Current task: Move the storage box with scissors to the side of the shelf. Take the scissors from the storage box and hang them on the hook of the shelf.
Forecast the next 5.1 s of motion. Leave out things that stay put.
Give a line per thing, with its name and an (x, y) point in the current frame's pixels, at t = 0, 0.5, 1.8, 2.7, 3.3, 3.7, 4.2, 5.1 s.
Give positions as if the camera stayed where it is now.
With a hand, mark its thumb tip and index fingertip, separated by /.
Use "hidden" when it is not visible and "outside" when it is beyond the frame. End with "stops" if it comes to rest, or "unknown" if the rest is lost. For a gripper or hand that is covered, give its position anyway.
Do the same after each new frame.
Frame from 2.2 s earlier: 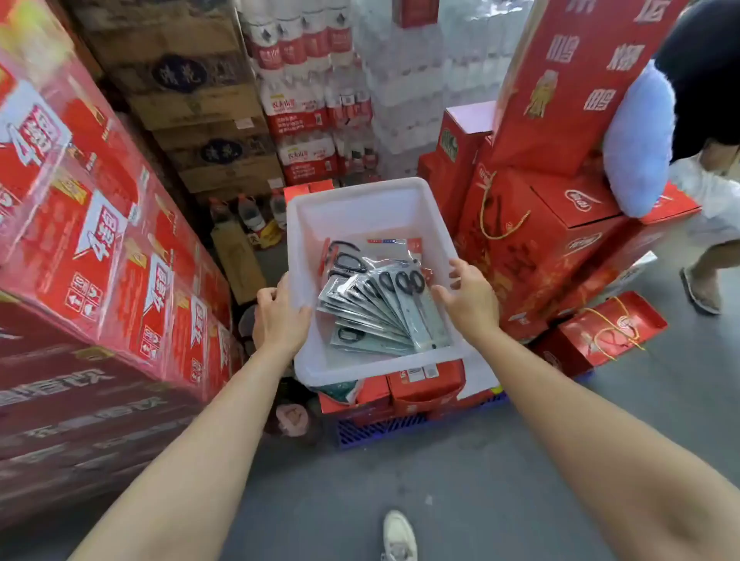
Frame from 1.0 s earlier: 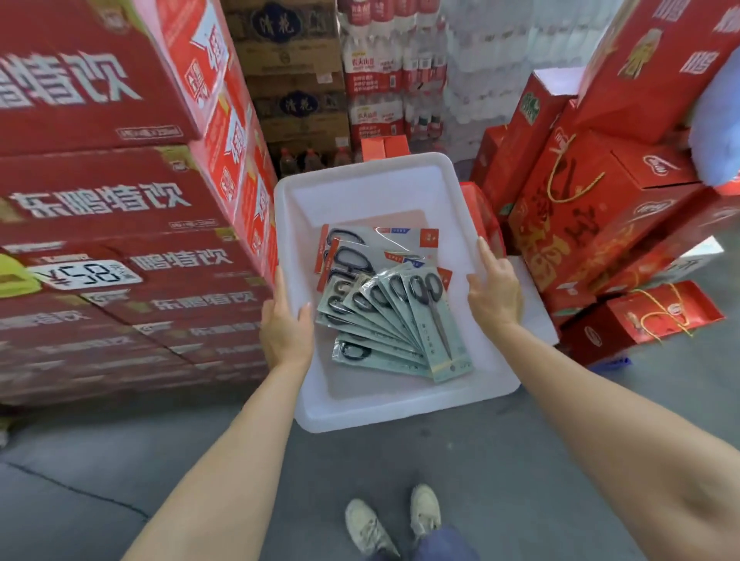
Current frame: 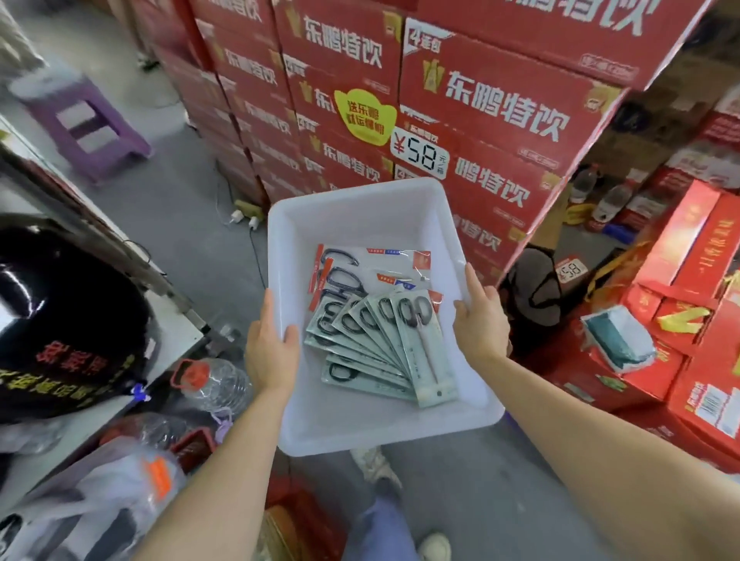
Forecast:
white plastic storage box: (376, 315) (237, 184) (63, 22) outside outside outside outside outside
black-handled scissors in pale green pack: (425, 345) (305, 220) (121, 53) (41, 25) (35, 20) (30, 29) (46, 50) (50, 55)
left hand: (288, 324)/(266, 289) (186, 238)/(154, 213) (31, 78)/outside outside outside outside outside (16, 61)/(1, 48)
right hand: (464, 299)/(471, 262) (327, 177)/(325, 147) (126, 24)/(119, 5) (50, 3)/outside (41, 0)/outside (42, 15)/(39, 5) (54, 38)/(52, 30) (58, 42)/(55, 33)

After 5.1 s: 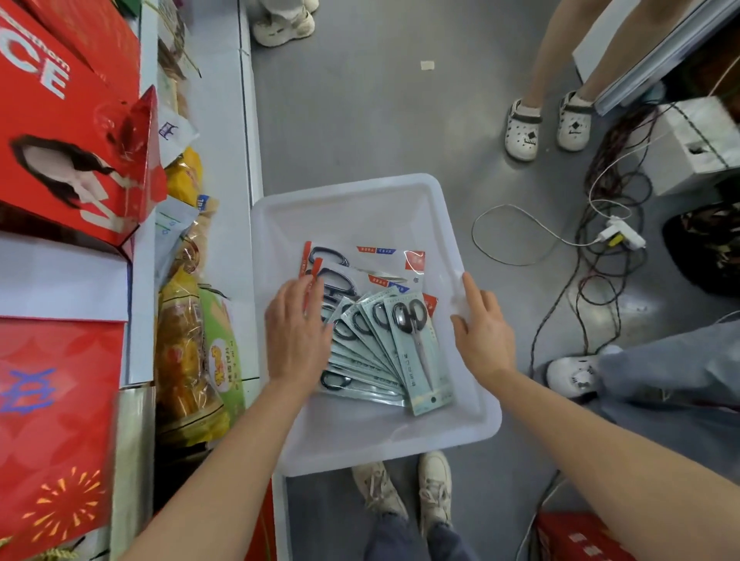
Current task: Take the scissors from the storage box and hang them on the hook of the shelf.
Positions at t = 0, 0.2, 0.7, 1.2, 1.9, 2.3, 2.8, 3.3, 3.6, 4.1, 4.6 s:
white plastic storage box: (368, 322) (368, 321) (373, 323) (354, 345) (354, 345) (354, 345) (354, 345) (354, 345) (354, 345) hidden hidden
black-handled scissors in pale green pack: (419, 349) (421, 354) (416, 352) (332, 396) (284, 306) (211, 325) outside hidden hidden hidden hidden
black-handled scissors in pale green pack: hidden hidden hidden (405, 347) (371, 310) (350, 300) (152, 258) hidden hidden hidden hidden
left hand: (331, 327)/(318, 280) (410, 364)/(436, 334) (398, 333)/(414, 329) (320, 385)/(328, 386) (291, 317)/(280, 304) (223, 326)/(213, 310) outside unknown
right hand: (460, 314)/(469, 273) (459, 316)/(470, 275) (456, 321)/(468, 280) (402, 349)/(379, 353) (363, 310)/(354, 286) (342, 285)/(349, 267) (106, 211)/(143, 166) unknown

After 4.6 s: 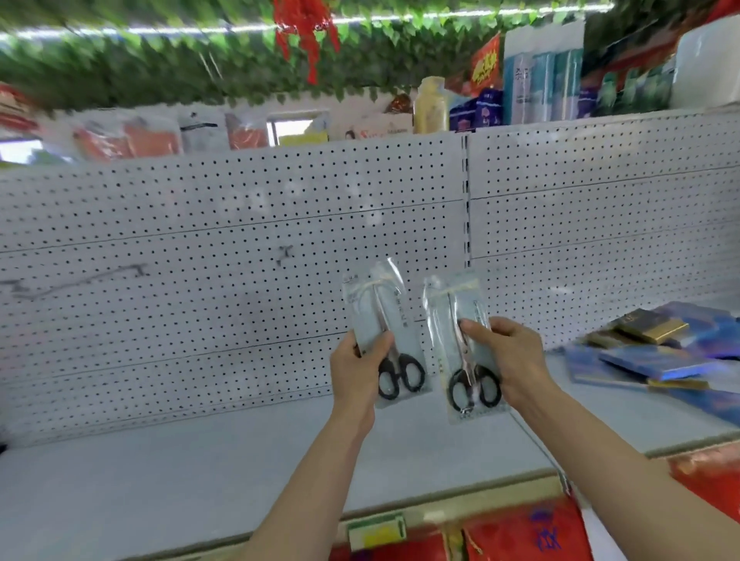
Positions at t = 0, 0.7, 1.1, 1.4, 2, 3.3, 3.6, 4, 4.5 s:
black-handled scissors in pale green pack: (386, 333) (290, 320) (290, 317) (289, 317) (272, 310) hidden hidden hidden hidden
black-handled scissors in pale green pack: (462, 345) (367, 336) (348, 335) (336, 328) (296, 320) (293, 305) (289, 305) stops
left hand: (389, 334)/(385, 328) (294, 315)/(283, 330) (293, 315)/(291, 313) (296, 315)/(293, 313) (270, 304)/(249, 273) (286, 288)/(281, 252) (289, 302)/(272, 253) (332, 343)/(310, 287) (544, 551)/(527, 479)
right hand: (457, 322)/(470, 333) (354, 309)/(378, 326) (339, 313)/(351, 320) (325, 307)/(336, 314) (291, 298)/(302, 307) (291, 304)/(307, 303) (304, 308)/(334, 285) (398, 345)/(422, 308) (626, 529)/(641, 484)

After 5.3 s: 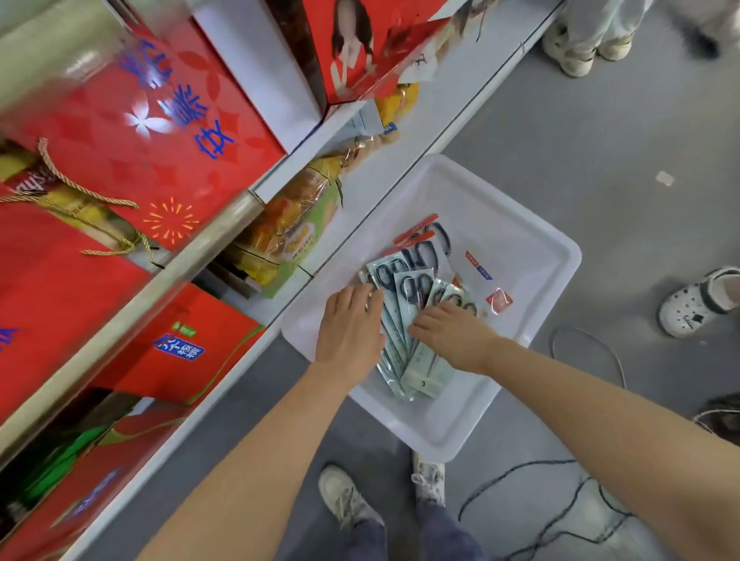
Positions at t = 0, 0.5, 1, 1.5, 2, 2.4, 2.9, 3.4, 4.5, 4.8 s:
black-handled scissors in pale green pack: (416, 315) (416, 315) (430, 339) (430, 317) (225, 235) hidden hidden hidden hidden hidden
black-handled scissors in pale green pack: (439, 345) (450, 342) (491, 332) (520, 312) (359, 202) hidden hidden hidden hidden hidden
left hand: (385, 331)/(379, 290) (395, 321)/(399, 292) (430, 327)/(462, 321) (392, 305)/(397, 308) (232, 255)/(168, 205) unknown
right hand: (448, 343)/(420, 329) (444, 351)/(425, 346) (496, 333)/(493, 346) (503, 318)/(490, 327) (354, 178)/(343, 126) unknown

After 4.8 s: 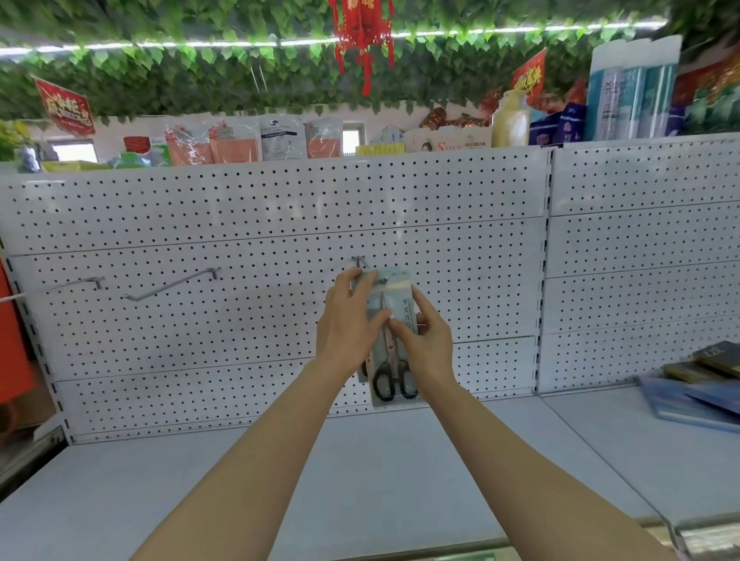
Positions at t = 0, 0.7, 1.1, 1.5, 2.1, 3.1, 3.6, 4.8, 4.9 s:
black-handled scissors in pale green pack: hidden hidden hidden hidden outside outside outside (405, 392) (402, 366)
black-handled scissors in pale green pack: hidden hidden outside outside outside outside outside (496, 433) (486, 413)
left hand: (387, 305)/(372, 268) (402, 315)/(380, 261) (625, 492)/(599, 413) outside outside outside outside (403, 378)/(387, 366) (401, 351)/(392, 351)
right hand: (391, 317)/(409, 285) (444, 330)/(462, 292) (696, 481)/(703, 421) outside outside outside outside (493, 419)/(503, 394) (483, 397)/(492, 373)

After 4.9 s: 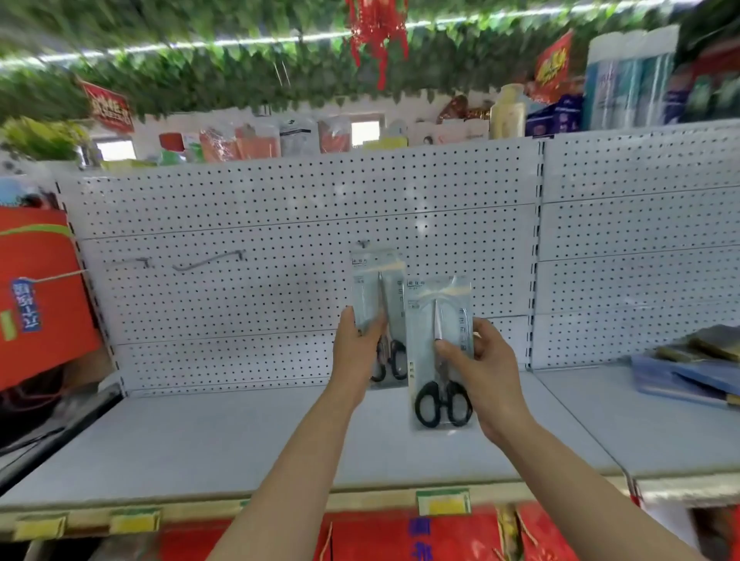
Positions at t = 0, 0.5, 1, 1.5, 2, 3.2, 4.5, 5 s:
black-handled scissors in pale green pack: (382, 320) (376, 305) (366, 298) (361, 299) hidden hidden hidden hidden
black-handled scissors in pale green pack: (441, 354) (425, 330) (397, 315) (381, 306) (383, 304) (381, 299) hidden hidden
left hand: (383, 311)/(377, 312) (377, 299)/(372, 300) (365, 299)/(354, 296) (379, 275)/(369, 245) (381, 273)/(373, 243) (380, 281)/(369, 244) outside outside
right hand: (439, 342)/(447, 324) (423, 319)/(434, 306) (395, 303)/(404, 292) (376, 296)/(385, 288) (382, 295)/(385, 291) (406, 304)/(431, 290) outside outside

